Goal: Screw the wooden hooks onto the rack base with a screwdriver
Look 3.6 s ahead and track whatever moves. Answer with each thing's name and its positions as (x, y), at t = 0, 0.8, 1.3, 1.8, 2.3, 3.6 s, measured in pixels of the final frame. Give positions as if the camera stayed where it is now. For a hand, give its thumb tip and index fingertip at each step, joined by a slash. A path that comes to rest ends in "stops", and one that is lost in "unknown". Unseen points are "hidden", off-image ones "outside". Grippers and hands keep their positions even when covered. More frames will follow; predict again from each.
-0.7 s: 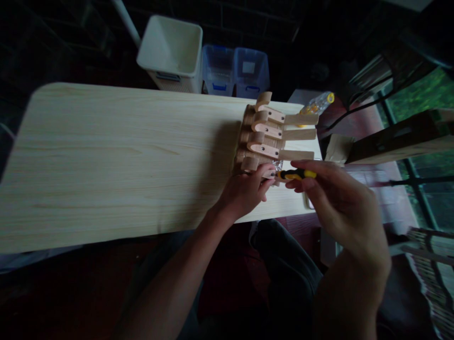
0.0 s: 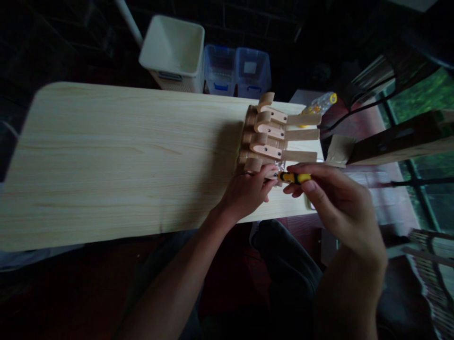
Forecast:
right hand: (303, 184)/(294, 171) (296, 186)/(294, 179) (300, 187)/(296, 175) (304, 189)/(298, 174) (297, 190)/(300, 173) (282, 192)/(284, 181)

